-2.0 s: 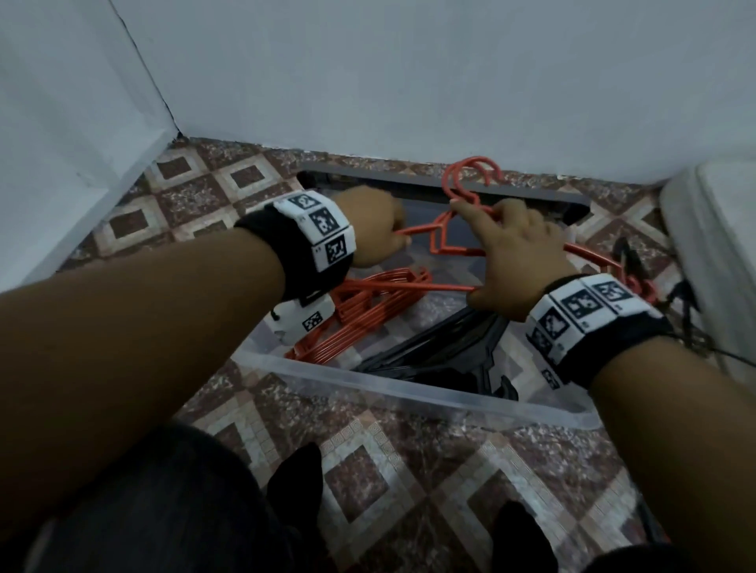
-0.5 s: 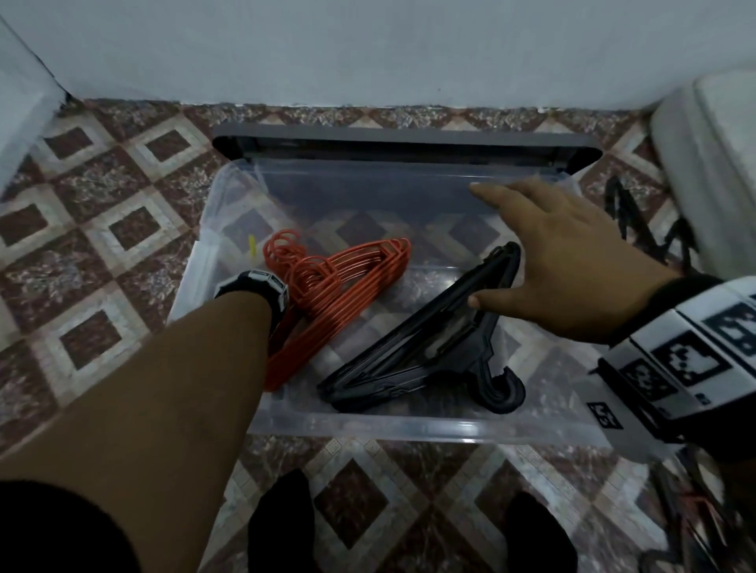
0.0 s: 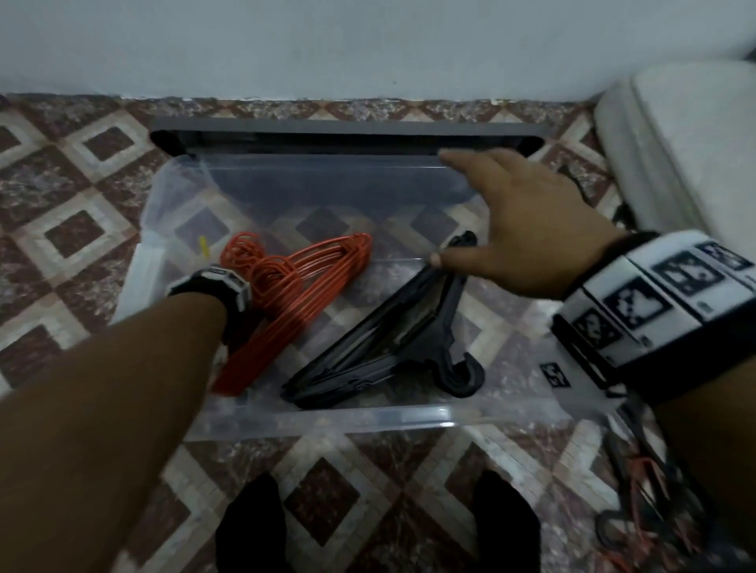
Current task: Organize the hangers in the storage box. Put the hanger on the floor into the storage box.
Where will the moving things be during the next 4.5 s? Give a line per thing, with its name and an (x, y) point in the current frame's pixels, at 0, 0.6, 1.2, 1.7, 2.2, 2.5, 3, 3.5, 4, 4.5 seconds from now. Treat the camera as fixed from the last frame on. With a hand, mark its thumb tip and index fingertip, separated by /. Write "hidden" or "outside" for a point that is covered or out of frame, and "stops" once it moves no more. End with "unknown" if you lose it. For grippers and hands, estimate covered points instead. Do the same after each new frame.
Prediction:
tangled bundle of black and red hangers: hidden (738, 493) (738, 493) outside (741, 474) (709, 461) (716, 447) (711, 459) outside (702, 457)
left hand: (237, 314)/(241, 298) (640, 318)/(582, 306) (678, 486)/(663, 471) (617, 496)/(591, 476) (606, 474)/(582, 445) (609, 496)/(577, 490) (662, 474)/(627, 463) (656, 476)/(634, 482) (713, 526)/(718, 510) (665, 469)/(644, 461)
right hand: (433, 250)/(449, 150) outside outside (693, 567)/(705, 571) (741, 512)/(749, 519) (730, 505)/outside (681, 456)/(736, 467) (659, 477)/(669, 463) (711, 522)/(735, 511) (652, 463)/(669, 458)

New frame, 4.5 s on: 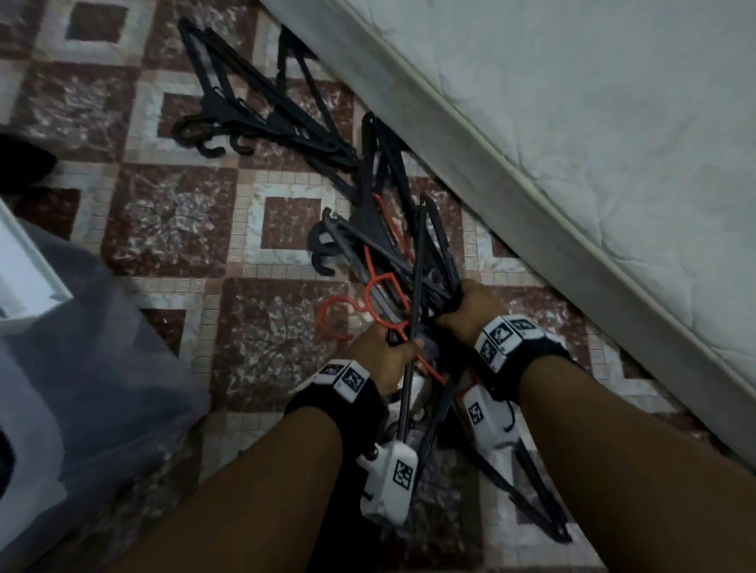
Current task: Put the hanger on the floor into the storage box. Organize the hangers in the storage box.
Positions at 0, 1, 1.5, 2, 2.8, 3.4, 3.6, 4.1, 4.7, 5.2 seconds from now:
tangled bundle of black and red hangers: (416, 317) (439, 338) hidden hidden outside outside outside outside hidden hidden
left hand: (424, 333)/(409, 336) (443, 399)/(451, 351) unknown
right hand: (434, 320)/(452, 298) (449, 362)/(451, 348) unknown

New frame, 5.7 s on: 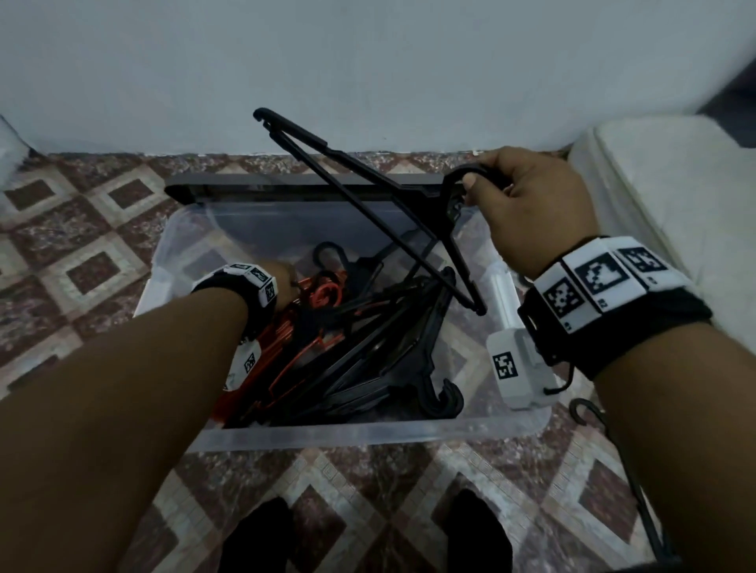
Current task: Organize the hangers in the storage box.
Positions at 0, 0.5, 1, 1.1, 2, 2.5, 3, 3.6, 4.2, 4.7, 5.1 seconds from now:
black plastic hanger: (392, 213) (404, 206) (409, 208) (416, 202) (414, 195) (416, 204) (417, 204) (408, 194) (453, 126) (458, 158) (436, 251)
black plastic hanger: hidden hidden hidden hidden hidden (344, 320) (349, 315) (353, 297) (373, 185) (305, 288) (349, 310)
black plastic hanger: (319, 328) (295, 334) (316, 327) (317, 322) (306, 325) (318, 343) hidden hidden hidden hidden hidden
left hand: (298, 293)/(291, 290) (294, 256)/(286, 255) (296, 246)/(289, 253) (284, 249)/(278, 256) (274, 258)/(269, 264) (317, 325)/(292, 306) (314, 306)/(310, 295) (339, 260)/(333, 254) (286, 223)/(275, 232) (298, 187)/(299, 186) (360, 228)/(367, 220)
right hand: (470, 171)/(465, 177) (480, 159)/(475, 159) (500, 152)/(491, 154) (504, 151)/(496, 151) (508, 150)/(500, 150) (508, 161)/(498, 161) (504, 164)/(494, 165) (499, 150)/(490, 149) (611, 83)/(583, 83) (597, 105)/(573, 107) (484, 166)/(469, 164)

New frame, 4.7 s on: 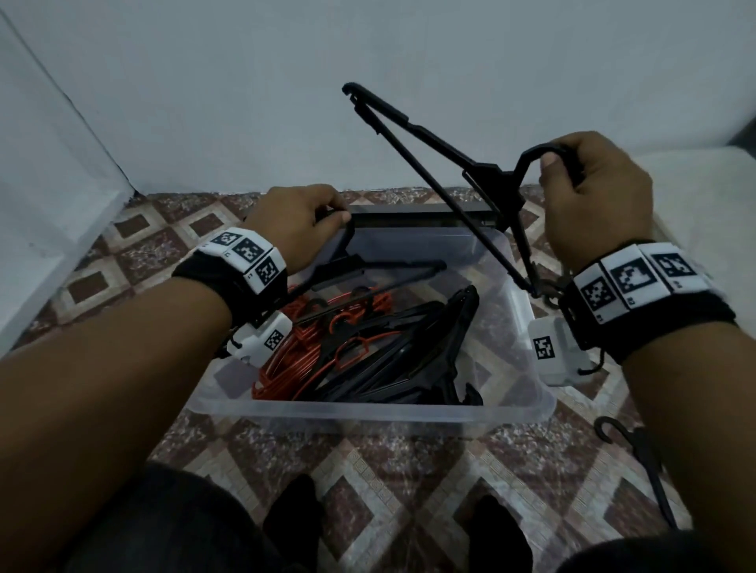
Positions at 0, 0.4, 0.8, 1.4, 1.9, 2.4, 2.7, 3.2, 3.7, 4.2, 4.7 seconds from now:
black plastic hanger: (461, 189) (446, 258) (421, 279) (427, 275) (443, 268) (423, 302) (443, 283) (436, 300) (420, 306) (436, 291) (439, 273)
black plastic hanger: (348, 284) (380, 298) (398, 298) (390, 320) (345, 325) (411, 356) (399, 350) (426, 334) (418, 317) (433, 296) (437, 277)
left hand: (346, 211)/(346, 211) (389, 239)/(395, 234) (411, 233)/(408, 221) (386, 239)/(395, 236) (386, 229)/(399, 220) (412, 249)/(394, 259) (400, 267)/(387, 279) (403, 252)/(403, 262) (354, 231)/(356, 242) (311, 299)/(298, 286) (330, 327)/(325, 335)
right hand: (554, 151)/(543, 152) (479, 194)/(470, 194) (440, 225)/(425, 220) (452, 215)/(446, 215) (459, 198)/(457, 196) (428, 242)/(411, 227) (456, 210)/(442, 202) (417, 258)/(405, 242) (428, 253)/(418, 224) (445, 227)/(439, 208) (452, 217)/(448, 203)

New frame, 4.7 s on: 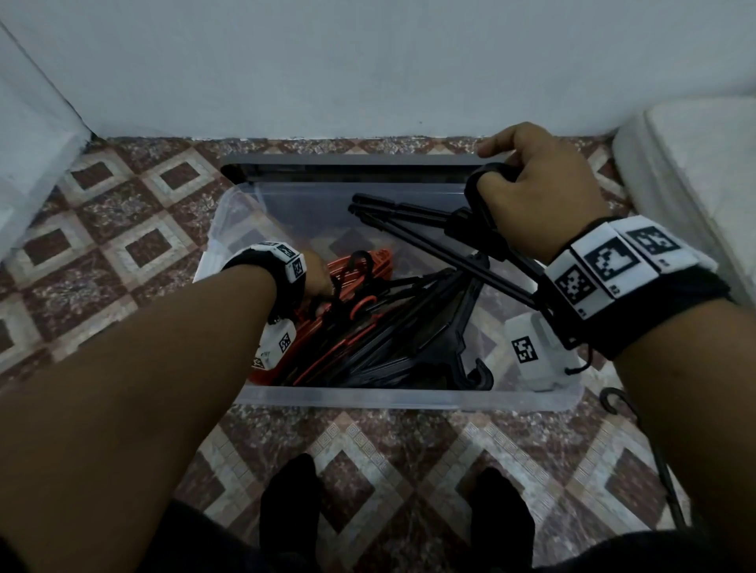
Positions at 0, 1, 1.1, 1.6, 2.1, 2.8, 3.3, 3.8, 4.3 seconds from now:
black plastic hanger: (467, 242) (497, 221) (505, 218) (514, 239) (514, 253) (514, 264) (473, 278) (473, 289) (491, 265)
black plastic hanger: (463, 248) (490, 233) (498, 229) (506, 247) (506, 261) (506, 275) (467, 285) (467, 296) (486, 273)
black plastic hanger: (343, 321) (353, 282) (346, 271) (354, 298) (416, 336) (439, 305) (455, 299) (473, 334) (480, 281)
left hand: (327, 299)/(322, 308) (368, 236)/(345, 237) (360, 211)/(340, 215) (379, 176)/(382, 188) (430, 226)/(431, 236) (465, 223)/(455, 213) (447, 199)/(434, 198) (295, 268)/(278, 274) (323, 281)/(317, 286)
right hand: (489, 172)/(482, 153) (538, 153)/(518, 142) (551, 145)/(528, 131) (557, 150)/(532, 138) (544, 177)/(519, 156) (520, 180)/(496, 169) (462, 210)/(447, 157) (481, 211)/(468, 181) (483, 202)/(483, 181)

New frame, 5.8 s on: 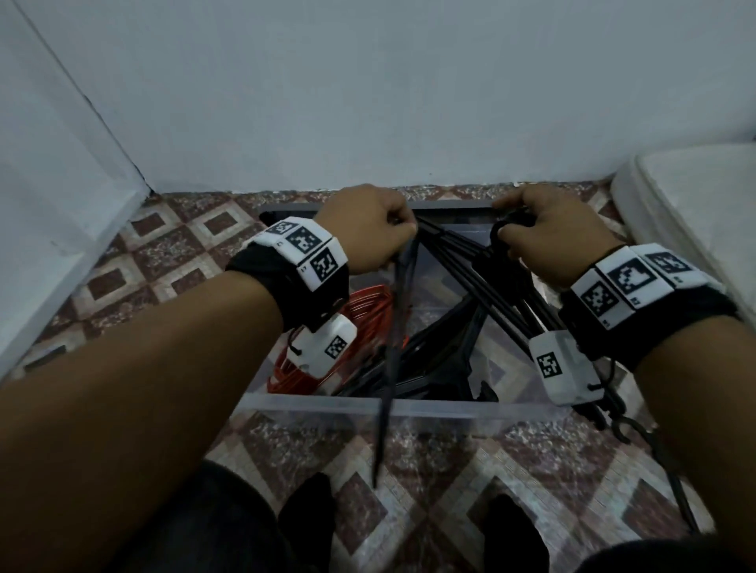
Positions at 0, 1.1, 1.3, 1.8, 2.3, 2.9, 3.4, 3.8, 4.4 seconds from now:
black plastic hanger: (496, 281) (465, 276) (471, 283) (499, 285) (494, 285) (485, 286) (485, 286) (487, 281) (498, 281)
black plastic hanger: (491, 287) (463, 281) (469, 288) (496, 289) (491, 289) (481, 290) (482, 290) (484, 285) (493, 285)
black plastic hanger: (487, 292) (461, 285) (467, 293) (492, 293) (488, 293) (478, 294) (479, 294) (481, 289) (489, 290)
black plastic hanger: (396, 331) (459, 289) (466, 296) (489, 297) (484, 298) (476, 298) (476, 299) (479, 294) (485, 294)
black plastic hanger: hidden hidden (386, 361) (386, 361) (395, 355) (367, 337) (360, 342) (365, 345) (374, 294)
left hand: (411, 223)/(415, 230) (409, 279)/(396, 256) (410, 293)/(404, 261) (410, 363)/(392, 329) (398, 358)/(383, 349) (367, 304)/(366, 300) (353, 328)/(349, 323) (356, 321)/(345, 314) (371, 241)/(374, 236)
right hand: (501, 229)/(490, 210) (487, 220)/(455, 202) (479, 231)/(458, 220) (504, 223)/(495, 217) (500, 225)/(490, 220) (493, 232)/(483, 224) (495, 234)/(485, 225) (495, 230)/(486, 221) (507, 231)/(499, 209)

